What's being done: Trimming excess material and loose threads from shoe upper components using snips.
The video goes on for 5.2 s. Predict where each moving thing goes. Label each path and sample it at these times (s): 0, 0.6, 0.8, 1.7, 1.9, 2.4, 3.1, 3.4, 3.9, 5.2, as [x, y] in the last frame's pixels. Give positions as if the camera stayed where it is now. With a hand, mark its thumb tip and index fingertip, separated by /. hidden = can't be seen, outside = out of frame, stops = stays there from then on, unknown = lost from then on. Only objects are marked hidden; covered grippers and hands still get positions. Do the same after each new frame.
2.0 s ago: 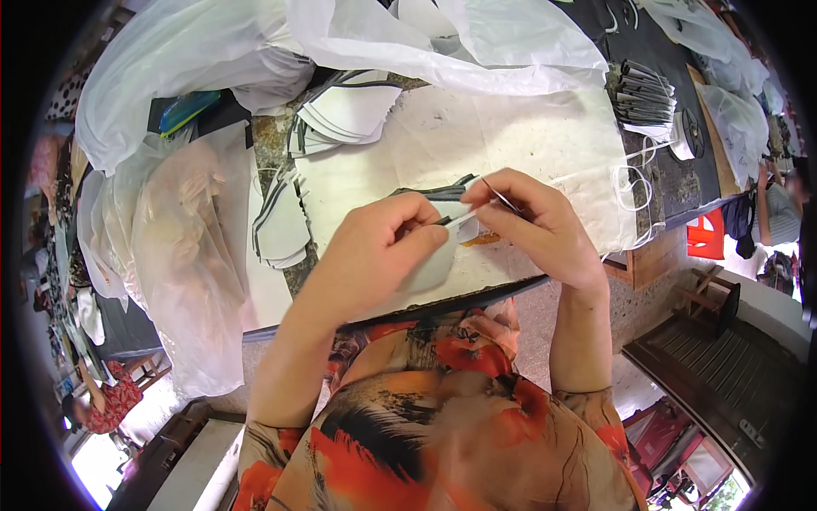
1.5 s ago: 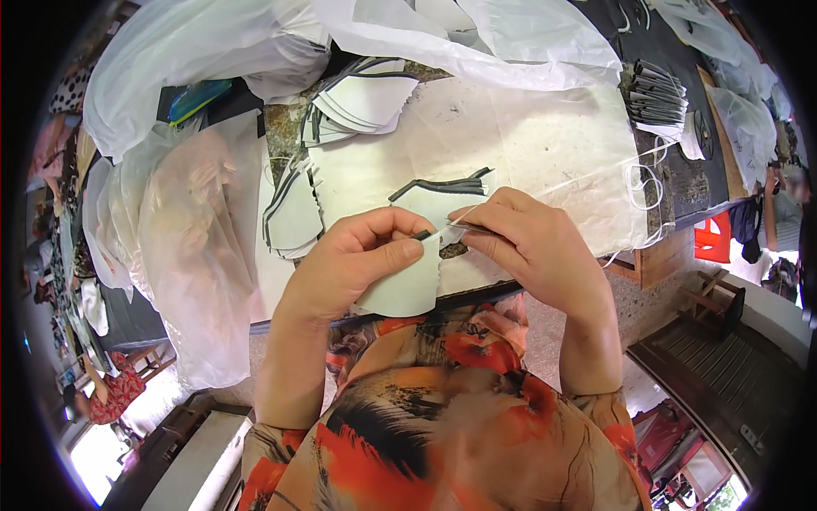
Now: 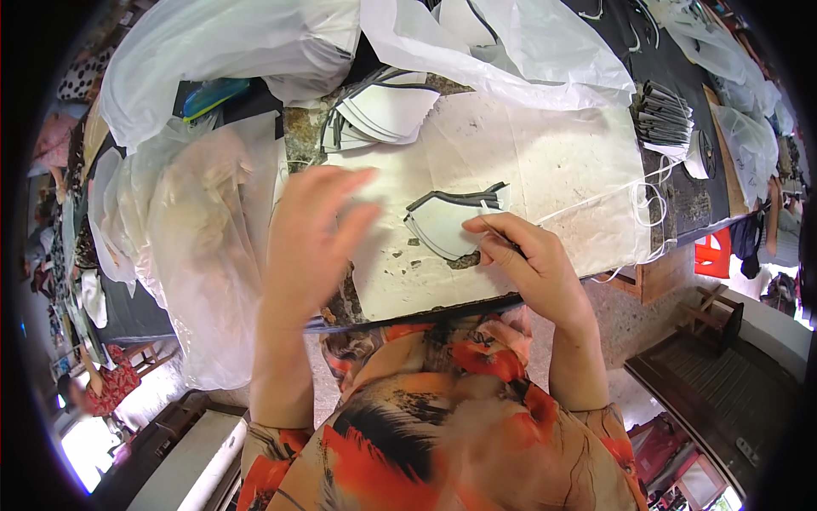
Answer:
black thread snips: [507, 241] [494, 281] [483, 255] [442, 239] [442, 238] [479, 221] [498, 222] [499, 222] [502, 226] [501, 196]
pale shoe upper piece with black trim: [448, 225] [442, 254] [431, 257] [422, 262] [426, 263] [442, 258] [445, 257] [447, 258] [446, 257] [456, 257]
left hand: [370, 209]/[364, 174] [421, 265]/[412, 230] [409, 263]/[401, 236] [411, 280]/[420, 261] [413, 279]/[419, 261] [416, 274]/[420, 256] [417, 275]/[424, 246] [415, 277]/[425, 245] [414, 276]/[424, 246] [414, 274]/[456, 233]
right hand: [487, 247]/[474, 219] [460, 289]/[465, 285] [451, 262]/[458, 256] [438, 244]/[442, 235] [438, 243]/[444, 233] [464, 227]/[467, 217] [476, 233]/[477, 216] [477, 233]/[479, 216] [475, 239]/[480, 221] [480, 215]/[481, 202]

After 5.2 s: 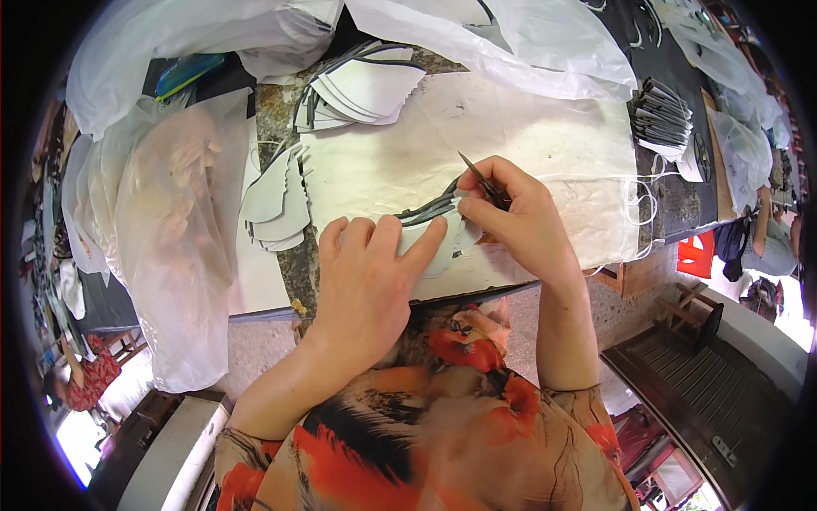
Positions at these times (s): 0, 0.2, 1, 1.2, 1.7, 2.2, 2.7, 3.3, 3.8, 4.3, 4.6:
black thread snips: [486, 184] [490, 183] [501, 194] [498, 201] [503, 224] [503, 217] [528, 245] [475, 258] [469, 236] [454, 229] [469, 208]
pale shoe upper piece with black trim: [435, 248] [439, 250] [435, 246] [432, 247] [422, 250] [425, 255] [449, 302] [393, 286] [396, 294] [411, 293] [411, 294]
thin white reinforcing tape: [618, 178] [622, 181] [624, 183] [626, 185] [619, 187] [621, 188] [636, 191] [635, 186] [627, 185] stops
left hand: [390, 265]/[437, 223] [395, 263]/[443, 220] [389, 263]/[416, 219] [389, 263]/[415, 221] [418, 271]/[418, 217] [429, 215]/[431, 220] [422, 205]/[416, 200] [422, 271]/[425, 249] [426, 278]/[433, 240] [435, 269]/[443, 233] [436, 270]/[442, 229]
right hand: [462, 204]/[464, 190] [466, 202]/[468, 188] [471, 216]/[474, 206] [464, 225]/[472, 218] [468, 232]/[477, 218] [465, 230]/[474, 219] [482, 262]/[486, 250] [471, 268]/[458, 244] [463, 247]/[459, 230] [464, 238]/[455, 239] [467, 226]/[455, 235]

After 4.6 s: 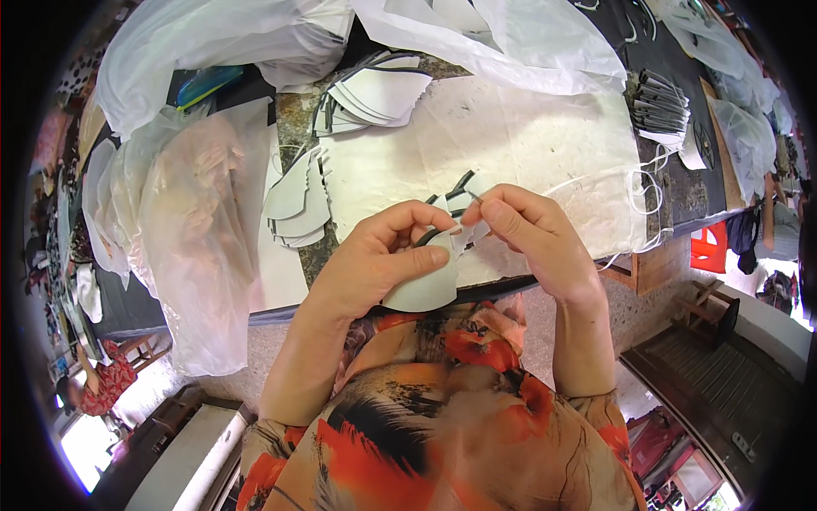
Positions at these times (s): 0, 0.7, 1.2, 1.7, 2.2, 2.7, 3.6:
black thread snips: [477, 199] [508, 213] [476, 253] [487, 249] [451, 267] [435, 224] [436, 224]
pale shoe upper piece with black trim: [425, 281] [419, 270] [294, 203] stops
pale shoe upper piece with black trim: [440, 206] [440, 206] [421, 237] [431, 234] [429, 235] [423, 257] [425, 259]
left hand: [449, 260]/[453, 222] [408, 255]/[405, 251] [392, 224]/[404, 199] [426, 255]/[426, 247] [409, 293]/[415, 270] [414, 289]/[420, 266] [410, 278]/[412, 264]
right hand: [476, 215]/[466, 226] [475, 221]/[476, 230] [460, 262]/[441, 252] [453, 256]/[453, 237] [426, 278]/[432, 270] [421, 235]/[433, 226] [424, 231]/[435, 223]

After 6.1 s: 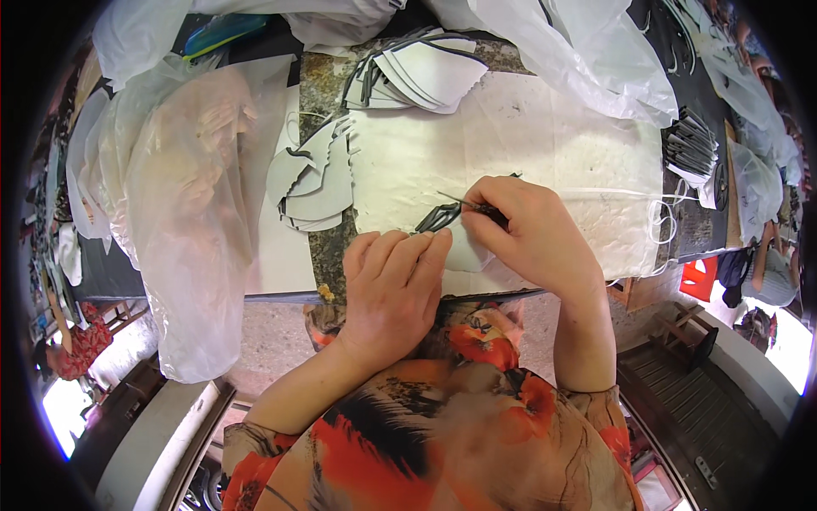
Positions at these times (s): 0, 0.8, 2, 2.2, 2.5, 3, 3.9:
black thread snips: [481, 210] [489, 192] [518, 176] [517, 181] [524, 171] [531, 176] [531, 202]
thin white reinforcing tape: [643, 194] [647, 190] [659, 203] [659, 206] [660, 195] stops
left hand: [437, 269]/[445, 235] [445, 262]/[456, 226] [439, 259]/[447, 208] [438, 257]/[447, 207] [440, 256]/[452, 209] [439, 257]/[453, 214] [449, 257]/[461, 213]
right hand: [472, 214]/[480, 209] [479, 195]/[488, 193] [496, 188]/[497, 194] [494, 199]/[495, 200] [502, 195]/[501, 195] [504, 194]/[504, 189] [504, 210]/[505, 207]

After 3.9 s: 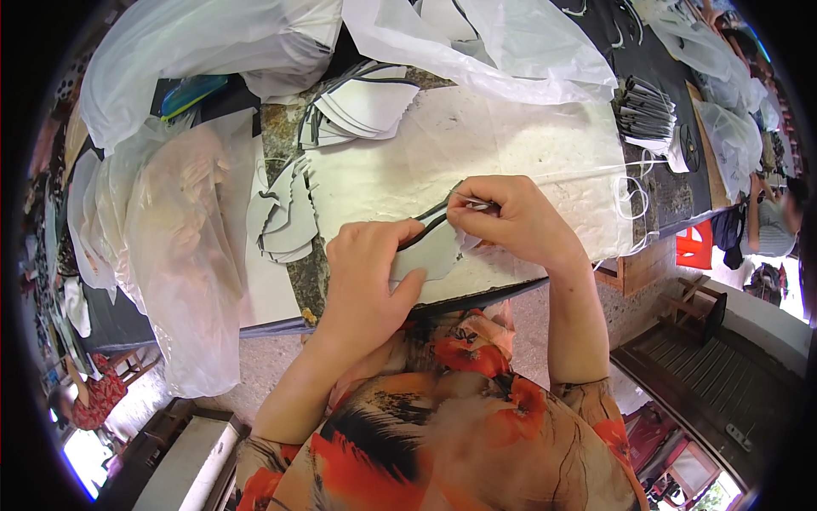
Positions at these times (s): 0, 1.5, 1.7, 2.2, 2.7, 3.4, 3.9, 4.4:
black thread snips: [481, 204] [449, 226] [449, 226] [495, 210] [474, 255] [488, 245] [479, 273] [437, 239]
pale shoe upper piece with black trim: [430, 253] [417, 282] [417, 281] [266, 245] [273, 216] stops
pale shoe upper piece with black trim: [458, 238] [458, 238] [458, 238] [458, 238] [427, 253] [431, 269] [432, 252] [415, 262]
thin white reinforcing tape: [610, 167] [614, 176] [613, 176] [606, 188] [609, 180] [610, 185] [600, 189] [600, 195]
left hand: [412, 269]/[414, 227] [420, 247]/[437, 228] [421, 246]/[438, 229] [258, 222]/[263, 194] [407, 252]/[406, 223] [432, 247]/[437, 241] [409, 281]/[412, 259] [404, 292]/[411, 262]
right hand: [456, 217]/[459, 214] [463, 230]/[454, 229] [464, 226]/[454, 239] [464, 229]/[466, 203] [464, 262]/[455, 235] [456, 264]/[454, 245] [442, 281]/[448, 273] [424, 243]/[430, 235]

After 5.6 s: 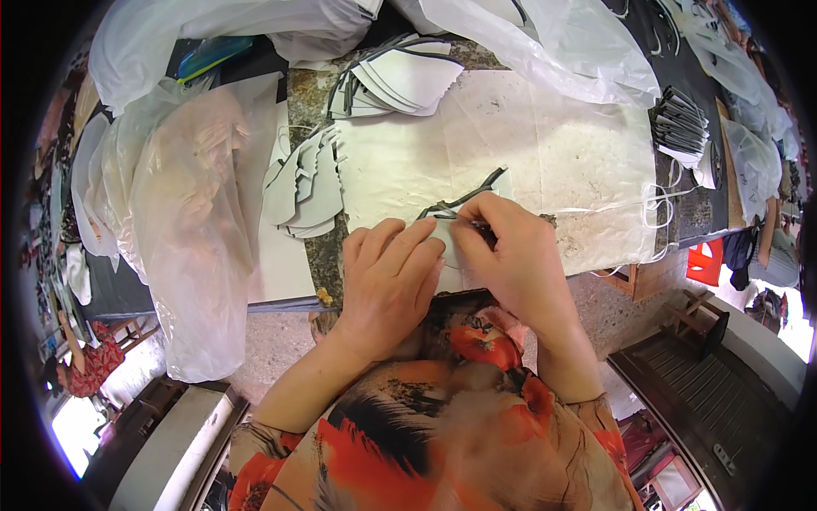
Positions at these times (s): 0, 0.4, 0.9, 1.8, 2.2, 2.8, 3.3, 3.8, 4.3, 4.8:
black thread snips: [472, 224] [485, 217] [487, 219] [508, 208] [514, 205] [517, 205] [522, 213] [521, 222] [495, 237] [491, 218]
pale shoe upper piece with black trim: [447, 244] [455, 244] [457, 244] [466, 243] [468, 243] [467, 241] [467, 239] [471, 255] [431, 282] [448, 282]
thin white reinforcing tape: [636, 201] [635, 203] [635, 201] [638, 200] [638, 201] [639, 202] [644, 202] [642, 196] [650, 190] [648, 191]
left hand: [433, 263]/[435, 245] [432, 263]/[435, 234] [434, 264]/[442, 227] [435, 267]/[459, 227] [440, 270]/[476, 223] [439, 266]/[481, 220] [458, 266]/[460, 210] [468, 244]/[464, 223] [444, 244]/[454, 234] [458, 241]/[475, 224]
right hand: [463, 224]/[471, 220] [479, 219]/[486, 217] [479, 222]/[487, 217] [501, 212]/[509, 209] [504, 207]/[515, 206] [509, 207]/[519, 209] [502, 220]/[508, 213] [497, 235]/[494, 229] [496, 249]/[488, 231] [510, 217]/[491, 231]

